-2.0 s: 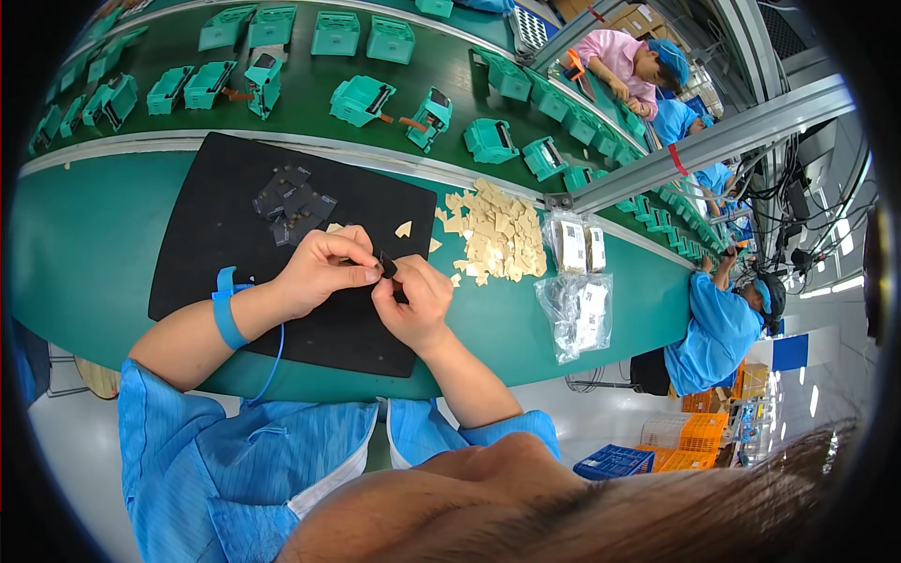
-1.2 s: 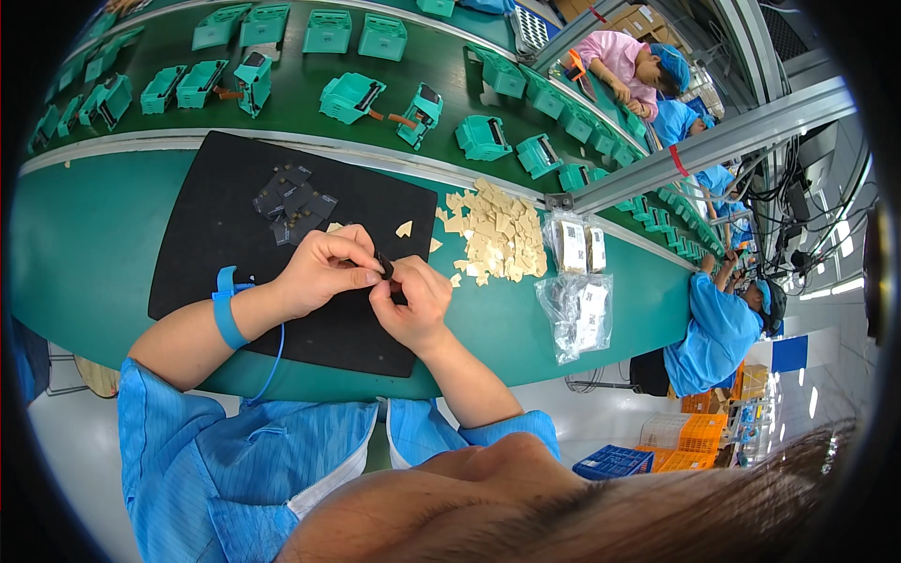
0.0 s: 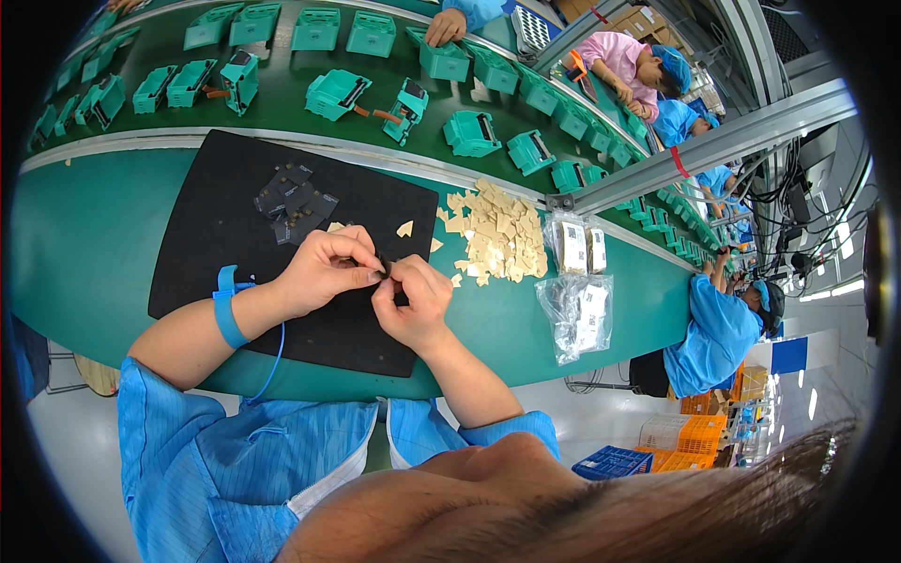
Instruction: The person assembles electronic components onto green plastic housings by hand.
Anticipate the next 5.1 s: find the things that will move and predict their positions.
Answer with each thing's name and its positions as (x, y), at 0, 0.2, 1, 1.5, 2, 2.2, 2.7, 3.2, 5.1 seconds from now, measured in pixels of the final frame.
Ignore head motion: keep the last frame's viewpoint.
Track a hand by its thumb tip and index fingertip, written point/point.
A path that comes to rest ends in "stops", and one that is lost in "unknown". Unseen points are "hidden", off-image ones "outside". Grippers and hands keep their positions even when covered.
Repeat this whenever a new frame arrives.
black adhesive film piece: (386, 265) (395, 267) (420, 273) (429, 274) (435, 265) (438, 266) (448, 269) (456, 267) (481, 270)
beige backing paper: hidden hidden hidden hidden hidden hidden hidden (456, 286) (485, 276)
left hand: (375, 282)/(379, 276) (383, 282)/(387, 276) (408, 287)/(412, 282) (419, 289)/(422, 286) (426, 279)/(428, 277) (428, 278)/(430, 277) (439, 282)/(442, 280) (448, 280)/(453, 278) (472, 284)/(473, 280)
right hand: (383, 277)/(386, 270) (390, 281)/(396, 275) (416, 285)/(424, 284) (426, 289)/(435, 289) (435, 278)/(440, 273) (438, 277)/(443, 275) (446, 280)/(452, 276) (455, 277)/(460, 273) (484, 277)/(489, 279)

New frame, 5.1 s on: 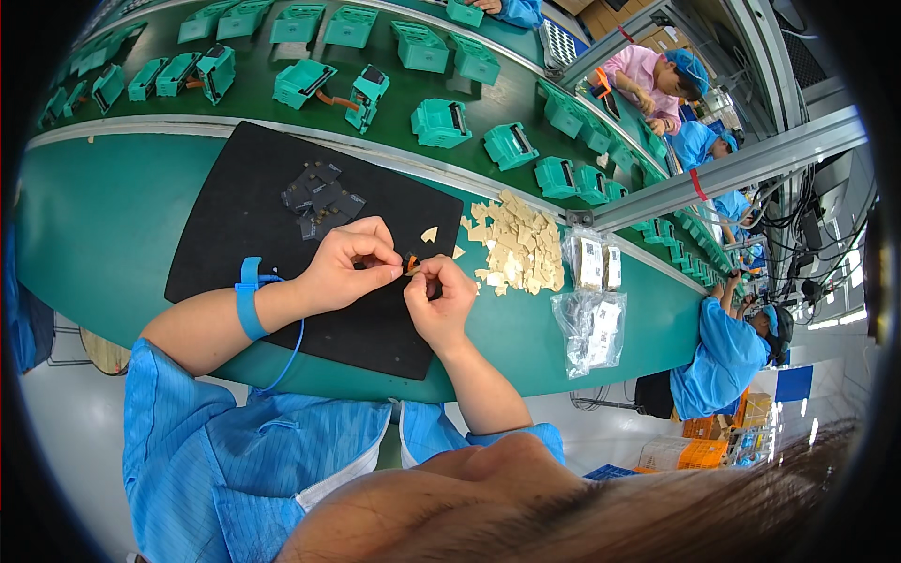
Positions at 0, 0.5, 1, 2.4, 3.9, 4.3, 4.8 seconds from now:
black adhesive film piece: (408, 262) (415, 262) (422, 263) (449, 253) (503, 308) (492, 320) (487, 323)
green plastic housing: (556, 177) (556, 177) (556, 177) (552, 173) (479, 320) (477, 327) (475, 327)

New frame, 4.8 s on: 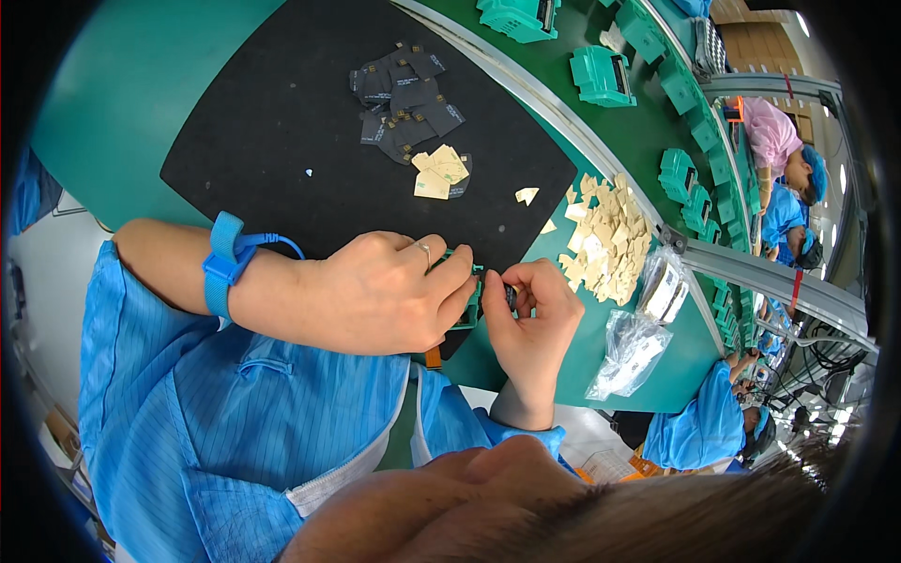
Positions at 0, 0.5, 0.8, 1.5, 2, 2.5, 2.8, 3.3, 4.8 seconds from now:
black adhesive film piece: (480, 291) (480, 286) (481, 287) (479, 283) (474, 285) (469, 282) (467, 276) (474, 271) (454, 276)
green plastic housing: (456, 297) (454, 294) (457, 295) (465, 275) (479, 253) (496, 240) (519, 264) (561, 302) (582, 275)
left hand: (423, 320)/(454, 275) (416, 319)/(450, 267) (417, 320)/(447, 267) (424, 317)/(448, 265) (418, 316)/(442, 262) (421, 315)/(446, 263) (408, 307)/(445, 262) (420, 306)/(452, 261) (410, 305)/(429, 270)
right hand: (492, 276)/(507, 283) (485, 267)/(496, 278) (488, 270)/(499, 279) (484, 268)/(497, 278) (479, 266)/(489, 274) (476, 266)/(484, 273) (477, 262)/(485, 271) (490, 266)/(498, 258) (468, 269)/(488, 279)

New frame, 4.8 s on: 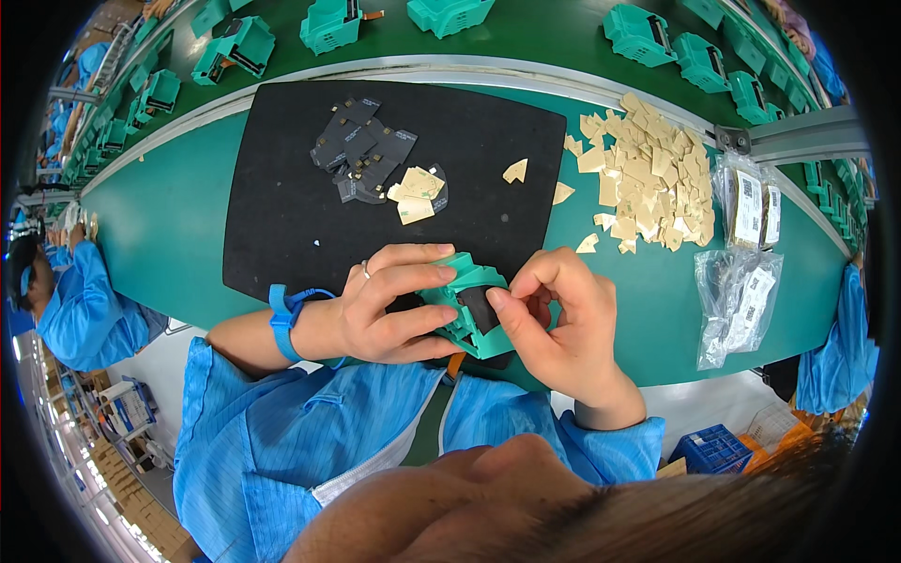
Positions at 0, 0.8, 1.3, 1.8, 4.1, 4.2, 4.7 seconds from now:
black adhesive film piece: (479, 307) (465, 304) (458, 292) (462, 294) hidden hidden hidden
green plastic housing: (469, 305) (461, 302) (452, 299) (450, 309) (415, 14) stops
left hand: (463, 345)/(451, 309) (459, 340)/(452, 306) (436, 320)/(450, 280) (442, 323)/(440, 276) (465, 330)/(455, 327) (464, 329)/(454, 325) (408, 209)/(418, 183)
right hand: (495, 292)/(520, 295) (492, 279)/(510, 255) (446, 339)/(462, 250) (449, 350)/(446, 250) (460, 164)/(459, 137) (449, 191)/(447, 165) (450, 202)/(448, 195)

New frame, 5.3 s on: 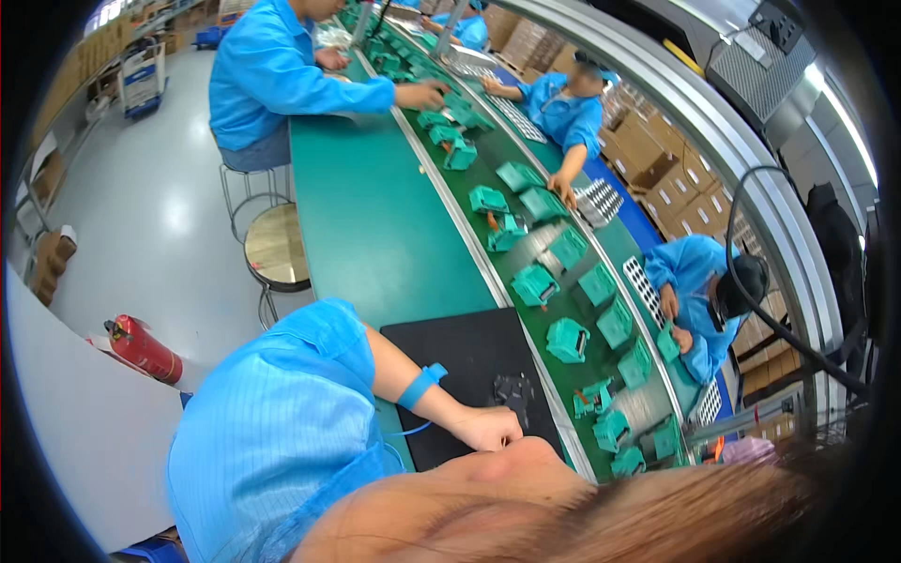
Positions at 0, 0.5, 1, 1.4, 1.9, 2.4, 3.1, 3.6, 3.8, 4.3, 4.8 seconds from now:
black adhesive film piece: hidden hidden (534, 480) (526, 473) (528, 472) (528, 476) (526, 488) (523, 501) (523, 506) (536, 503) (506, 510)
green plastic housing: (640, 476) (640, 476) (640, 476) (640, 476) (640, 476) (640, 476) (640, 476) (640, 476) (632, 471) (522, 506) (545, 490)
beige backing paper: hidden hidden (534, 481) (524, 476) (526, 474) (532, 489) (539, 507) hidden hidden hidden hidden
left hand: (507, 463)/(509, 459) (507, 455)/(511, 453) (534, 475)/(535, 474) (519, 469)/(520, 472) (518, 471)/(522, 471) (514, 477)/(520, 475) (516, 487)/(521, 484) (512, 497)/(517, 495) (510, 500)/(516, 499) (533, 492)/(572, 473) (513, 496)/(555, 493)
right hand: (510, 464)/(515, 459) (524, 457)/(529, 458) (554, 492)/(554, 493) (521, 479)/(526, 480) (523, 479)/(527, 482) (520, 482)/(524, 483) (543, 510)/(541, 511) (616, 494)/(623, 494) (614, 479)/(623, 481) (522, 518)/(512, 516) (507, 515)/(519, 508)

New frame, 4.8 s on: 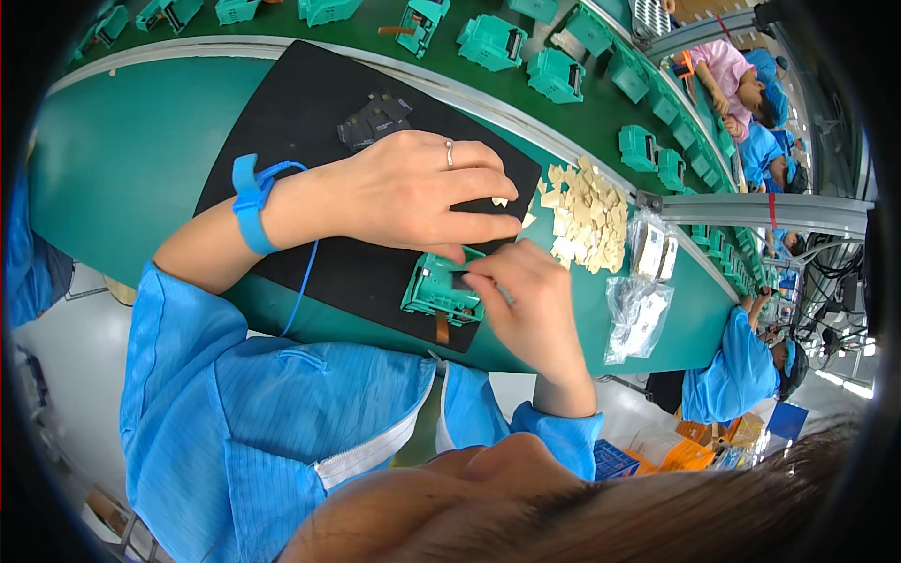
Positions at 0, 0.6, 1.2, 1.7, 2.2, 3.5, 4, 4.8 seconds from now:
black adhesive film piece: (465, 279) (493, 291) (487, 291) (485, 289) (500, 288) (463, 289) (463, 287) hidden
green plastic housing: (445, 287) (471, 278) (469, 273) (469, 269) (482, 273) (465, 277) (469, 272) (565, 86)
left hand: (453, 261)/(505, 224) (431, 317)/(458, 275) (434, 314)/(459, 275) (433, 313)/(464, 272) (442, 315)/(477, 274) (418, 313)/(453, 271) (420, 306)/(457, 267) (442, 283)/(464, 265)
right hand: (471, 285)/(479, 267) (499, 279)/(510, 287) (491, 281)/(503, 291) (492, 277)/(502, 285) (507, 283)/(508, 276) (475, 279)/(497, 285) (481, 283)/(511, 257) (558, 94)/(596, 68)

